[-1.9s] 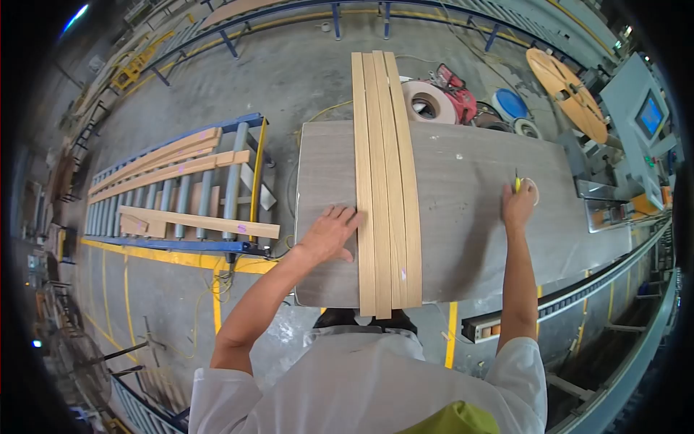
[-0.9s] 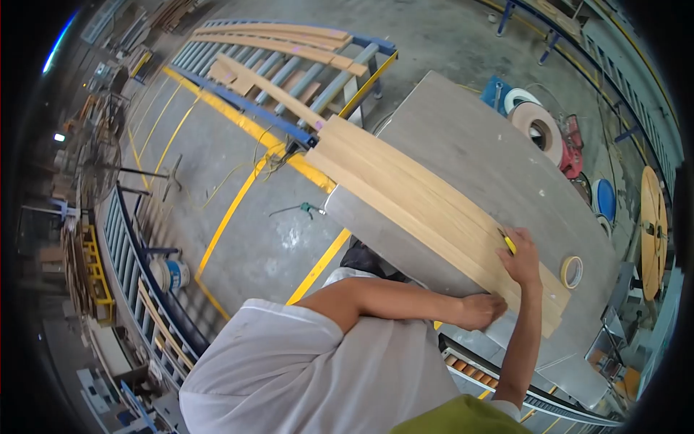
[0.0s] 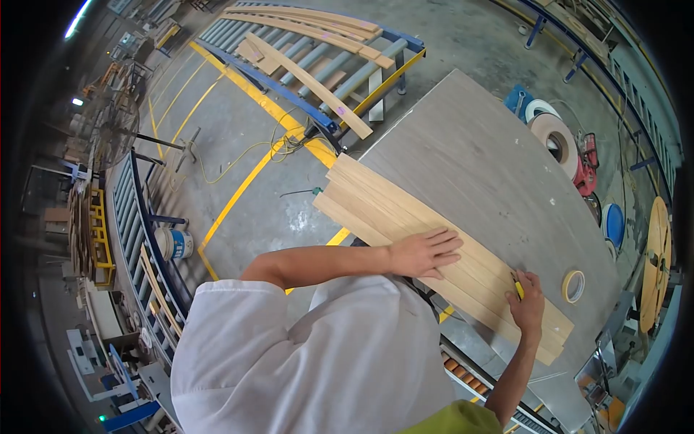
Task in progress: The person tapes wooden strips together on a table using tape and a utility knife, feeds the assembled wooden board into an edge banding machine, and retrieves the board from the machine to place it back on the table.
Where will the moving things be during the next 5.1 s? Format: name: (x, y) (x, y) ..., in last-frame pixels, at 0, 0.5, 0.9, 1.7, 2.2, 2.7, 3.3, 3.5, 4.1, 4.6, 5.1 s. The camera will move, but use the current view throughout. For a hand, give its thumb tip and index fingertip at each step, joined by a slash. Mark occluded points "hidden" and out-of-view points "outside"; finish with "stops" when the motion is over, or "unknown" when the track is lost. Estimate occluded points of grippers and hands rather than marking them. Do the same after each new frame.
set of light wooden strips: (450, 255) (467, 256) (480, 259) (471, 244) (464, 238) (454, 222) stops
yellow utility knife: (519, 289) (528, 290) (542, 242) (534, 225) stops
roll of masking tape: (574, 286) (574, 286) (574, 286) (574, 286) (583, 277) (472, 161) stops
left hand: (435, 282)/(458, 254) (446, 290)/(475, 256) (456, 239)/(464, 206) (378, 160)/(369, 149) stops
right hand: (511, 296)/(520, 273) (520, 298)/(530, 276) (538, 244)/(548, 233) (530, 269)/(547, 271) (571, 289)/(577, 286) (462, 182)/(474, 175) (443, 200)/(457, 193) stops

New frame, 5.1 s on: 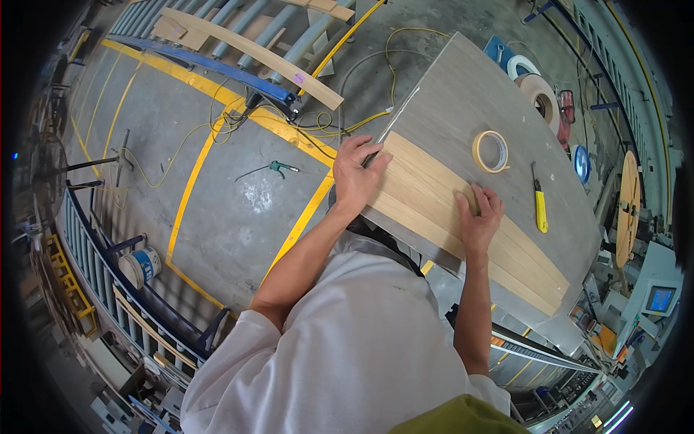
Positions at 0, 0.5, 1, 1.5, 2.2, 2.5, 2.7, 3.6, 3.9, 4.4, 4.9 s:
left hand: (387, 160)/(380, 146) (381, 159)/(372, 147) (385, 182)/(361, 160) (381, 178)/(360, 161) (381, 181)/(369, 165) (381, 180)/(369, 165) (381, 181)/(369, 165) (380, 200)/(352, 166) (381, 201)/(353, 171) (376, 198)/(355, 173) (375, 201)/(353, 175)
right hand: (461, 198)/(475, 187) (462, 197)/(475, 187) (462, 197)/(475, 187) (462, 198)/(475, 187) (463, 197)/(475, 186) (462, 198)/(475, 187) (462, 197)/(475, 187) (459, 200)/(475, 187) (454, 202)/(475, 186) (455, 202)/(475, 186) (443, 247)/(469, 202)

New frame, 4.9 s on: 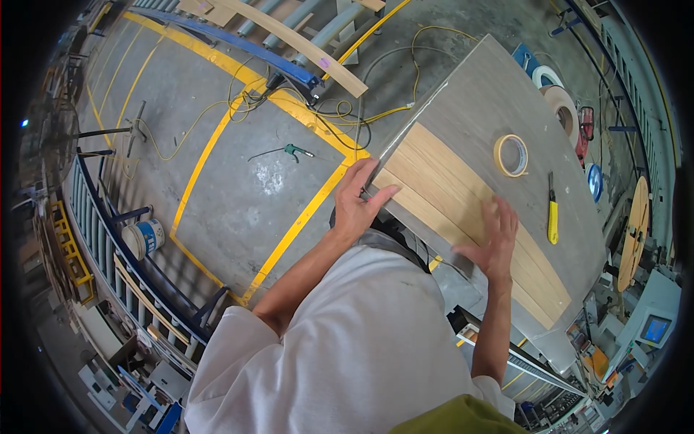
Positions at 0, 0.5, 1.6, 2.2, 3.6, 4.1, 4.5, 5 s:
roll of masking tape: (511, 155) (511, 155) (511, 155) (513, 155) (395, 123) (394, 120) (398, 116) (401, 118)
left hand: (394, 190)/(375, 162) (392, 189)/(379, 167) (440, 233)/(480, 188) (509, 191)/(520, 165) (445, 164)/(435, 147) (439, 155)/(438, 141) (439, 159)/(440, 136) (450, 149)/(444, 143)
right hand: (456, 245)/(487, 202) (463, 256)/(476, 231) (464, 255)/(482, 234) (526, 191)/(535, 186) (486, 204)/(485, 207) (483, 204)/(488, 208) (435, 216)/(479, 191) (405, 195)/(451, 163)

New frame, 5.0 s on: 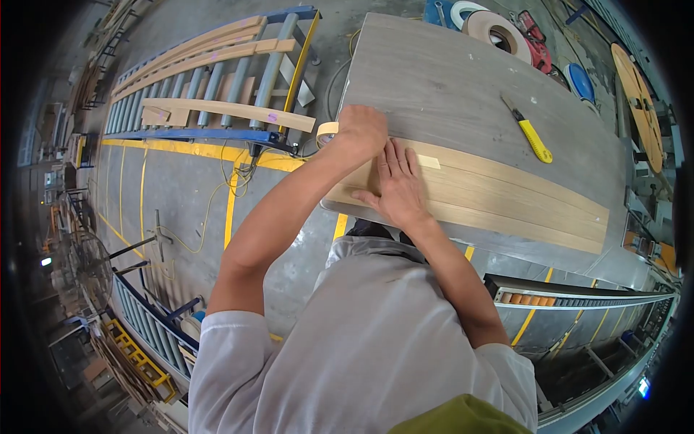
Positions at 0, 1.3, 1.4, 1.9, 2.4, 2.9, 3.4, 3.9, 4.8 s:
roll of masking tape: (329, 133) (347, 215) (364, 222) (384, 219) (309, 170) (324, 171) (324, 161) (323, 155) (334, 160)
left hand: (373, 135)/(370, 133) (352, 228)/(355, 181) (371, 234)/(375, 184) (387, 232)/(395, 190) (363, 171)/(355, 172) (370, 164)/(366, 169) (368, 155)/(365, 155) (369, 158)/(364, 150) (372, 176)/(369, 174)
right hand: (355, 196)/(382, 146) (443, 210)/(450, 200) (422, 215)/(419, 212) (410, 220)/(412, 224) (439, 182)/(441, 189) (436, 183)/(440, 188) (388, 210)/(409, 174) (350, 210)/(378, 162) (352, 221)/(371, 163)

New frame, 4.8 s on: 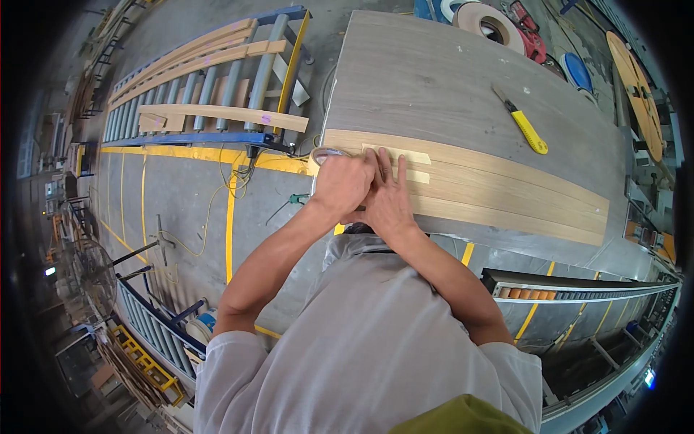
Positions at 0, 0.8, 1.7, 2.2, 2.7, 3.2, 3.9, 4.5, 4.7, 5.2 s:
roll of masking tape: (323, 159) (263, 186) (348, 214) (319, 195) (300, 182) (302, 179) (304, 181) (325, 189) (315, 154) (357, 80)
left hand: (362, 174)/(358, 172) (253, 163)/(234, 135) (347, 209)/(347, 153) (334, 190)/(326, 183) (348, 180)/(343, 186) (351, 180)/(344, 183) (353, 184)/(345, 183) (354, 211)/(352, 206) (348, 171)/(358, 143) (380, 96)/(382, 69)
right hand: (344, 219)/(361, 161) (378, 232)/(414, 175) (370, 211)/(370, 209) (431, 197)/(433, 201) (428, 196)/(431, 200) (363, 229)/(373, 186) (345, 226)/(361, 182) (353, 214)/(359, 182) (345, 228)/(357, 181) (450, 218)/(492, 193)

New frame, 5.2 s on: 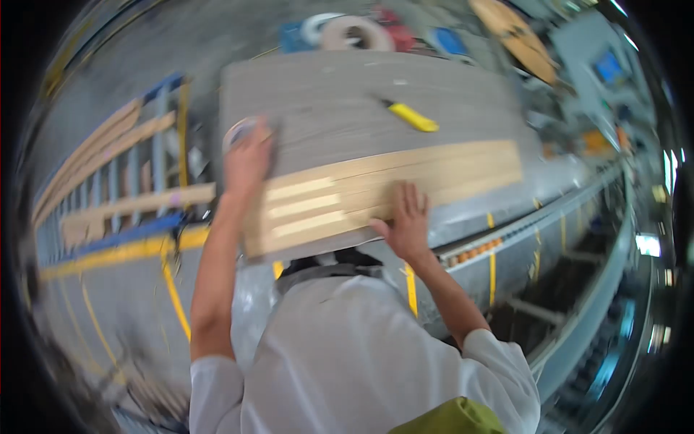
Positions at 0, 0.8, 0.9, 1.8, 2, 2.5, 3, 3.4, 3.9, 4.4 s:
set of light wooden strips: (390, 188) (370, 191) (380, 187) (399, 178) stops
roll of masking tape: (244, 135) (253, 139) (253, 139) (476, 195) (492, 202) (482, 223) (474, 221) (476, 219) stops
left hand: (268, 142)/(263, 116) (302, 244)/(289, 181) (295, 213)/(268, 161) (473, 206)/(470, 209) (495, 207)/(490, 209) (489, 194)/(483, 202) (477, 193)/(475, 199) (478, 196)/(477, 200) (479, 196)/(480, 198) (489, 188)/(482, 192)
right hand: (370, 224)/(398, 186) (438, 194)/(445, 175) (444, 191)/(450, 172) (485, 189)/(483, 187) (493, 172)/(492, 172) (485, 145)/(482, 144) (483, 142)/(482, 137) (489, 168)/(492, 141) (477, 151)/(473, 138) (480, 184)/(482, 160)

